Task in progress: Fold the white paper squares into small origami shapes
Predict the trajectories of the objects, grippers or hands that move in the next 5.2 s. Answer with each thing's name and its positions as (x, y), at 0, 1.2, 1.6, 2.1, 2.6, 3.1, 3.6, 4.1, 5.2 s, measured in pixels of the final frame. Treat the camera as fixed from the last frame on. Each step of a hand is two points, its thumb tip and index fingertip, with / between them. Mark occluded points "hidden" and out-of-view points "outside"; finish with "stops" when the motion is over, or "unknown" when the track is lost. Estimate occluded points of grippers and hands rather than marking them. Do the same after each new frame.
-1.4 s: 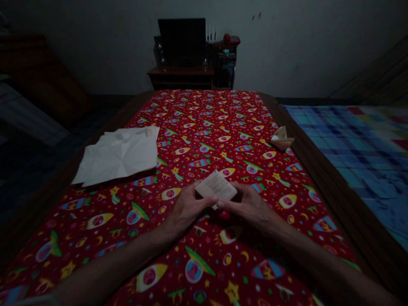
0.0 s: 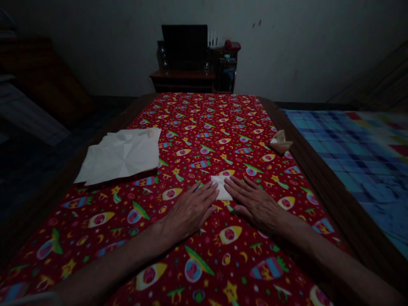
white origami paper: (221, 187) (210, 195) (210, 197) (209, 198) (209, 198) (213, 202) (209, 199) (209, 198) (212, 193)
left hand: (215, 208)/(221, 193) (203, 205)/(212, 199) (201, 202)/(204, 203) (199, 195)/(197, 199) (197, 195)/(200, 190) (211, 209)/(216, 189) (206, 212)/(213, 192) (196, 206)/(203, 192) (202, 199)/(212, 189)
right hand: (233, 207)/(223, 186) (223, 204)/(217, 200) (222, 200)/(218, 199) (218, 190)/(221, 196) (217, 189)/(223, 193) (218, 188)/(222, 191) (221, 210)/(208, 194) (229, 209)/(218, 195) (226, 204)/(211, 190)

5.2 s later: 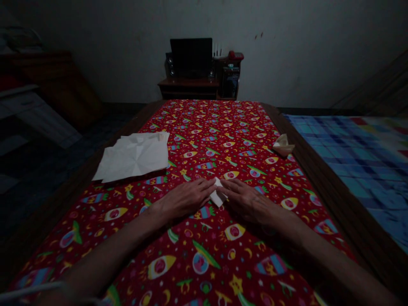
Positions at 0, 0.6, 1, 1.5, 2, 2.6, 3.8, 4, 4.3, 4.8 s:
white origami paper: (217, 193) (222, 189) (220, 196) (217, 199) (216, 200) (217, 200) (220, 200) (220, 201) (220, 204) (217, 206)
left hand: (208, 198)/(217, 189) (214, 182)/(218, 188) (216, 186)/(218, 195) (214, 187)/(212, 193) (216, 189)/(216, 193) (216, 190)/(216, 194) (218, 192)/(220, 194) (217, 192)/(218, 196) (218, 195)/(219, 199) (218, 196)/(217, 181)
right hand: (230, 204)/(216, 190) (233, 183)/(231, 194) (228, 187)/(228, 199) (224, 195)/(220, 185) (224, 195)/(217, 183) (222, 193)/(221, 193) (221, 196)/(217, 199) (223, 189)/(223, 193) (224, 191)/(223, 189) (224, 192)/(225, 194)

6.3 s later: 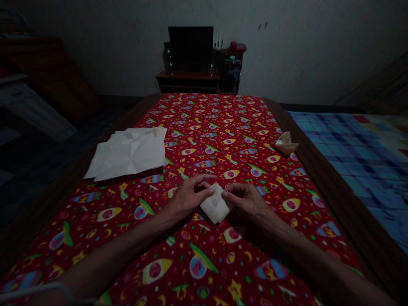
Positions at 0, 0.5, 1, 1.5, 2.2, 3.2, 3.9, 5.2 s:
white origami paper: (216, 204) (213, 213) (216, 203) (222, 202) (220, 196) (218, 195) (219, 191) (221, 206)
left hand: (216, 191)/(217, 180) (213, 191)/(217, 182) (209, 194)/(217, 178) (212, 209)/(224, 199) (212, 204)/(214, 205) (210, 196)/(213, 184) (219, 223)/(225, 199) (213, 203)/(217, 201)
right hand: (221, 193)/(225, 199) (219, 202)/(220, 208) (224, 195)/(228, 204) (227, 188)/(232, 201) (232, 205)/(228, 208) (230, 198)/(236, 203) (231, 222)/(221, 200) (231, 200)/(230, 204)

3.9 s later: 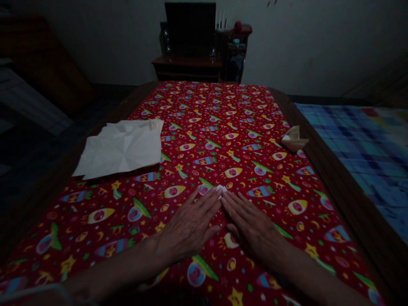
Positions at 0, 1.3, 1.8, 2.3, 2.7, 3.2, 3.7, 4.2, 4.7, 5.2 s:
white origami paper: (220, 191) (222, 209) (221, 206) (221, 211) (218, 206) (221, 214) (225, 195) (222, 178) (217, 180) (221, 192)
left hand: (219, 226)/(226, 200) (213, 206)/(217, 203) (218, 223)/(218, 204) (213, 216)/(209, 201) (213, 215)/(211, 201) (217, 211)/(213, 197) (215, 182)/(209, 165) (209, 157)/(207, 148) (217, 165)/(213, 155) (225, 183)/(224, 161)
right hand: (231, 224)/(221, 202) (232, 202)/(231, 206) (227, 203)/(231, 213) (243, 228)/(223, 200) (242, 207)/(226, 206) (236, 212)/(238, 210) (245, 183)/(244, 186) (243, 157)/(243, 162) (239, 163)/(239, 168) (226, 175)/(224, 177)

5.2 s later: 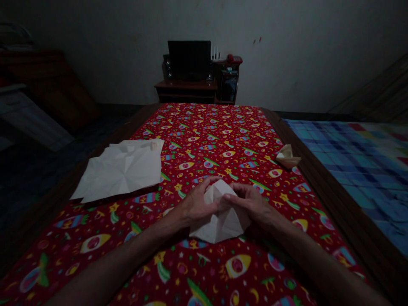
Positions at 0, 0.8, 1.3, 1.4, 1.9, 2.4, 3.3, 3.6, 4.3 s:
white origami paper: (221, 213) (226, 195) (226, 201) (226, 210) (214, 228) (214, 227) (215, 218) (214, 220) (214, 215)
left hand: (225, 204)/(223, 181) (206, 176)/(203, 173) (198, 190)/(193, 187) (204, 193)/(208, 175) (229, 238)/(241, 221) (218, 198)/(225, 183) (192, 244)/(211, 227) (187, 260)/(206, 228) (183, 240)/(207, 222)
right hand: (225, 197)/(223, 198) (241, 177)/(240, 178) (245, 179)/(250, 185) (240, 180)/(246, 187) (218, 182)/(214, 177) (226, 231)/(222, 205) (236, 257)/(217, 236) (228, 278)/(217, 240) (240, 244)/(222, 239)

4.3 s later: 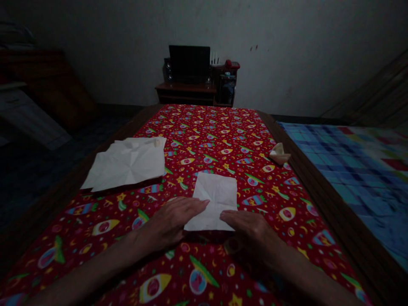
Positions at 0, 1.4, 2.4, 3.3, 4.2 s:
white origami paper: (214, 202) (217, 188) (216, 188) (216, 187) (220, 192)
left hand: (185, 224)/(208, 208) (216, 205)/(223, 190) (210, 204)/(211, 183) (205, 203)/(210, 192) (223, 215)/(222, 213)
right hand: (236, 226)/(220, 222) (226, 181)/(226, 188) (227, 211)/(225, 188) (223, 205)/(215, 196) (235, 215)/(226, 208)

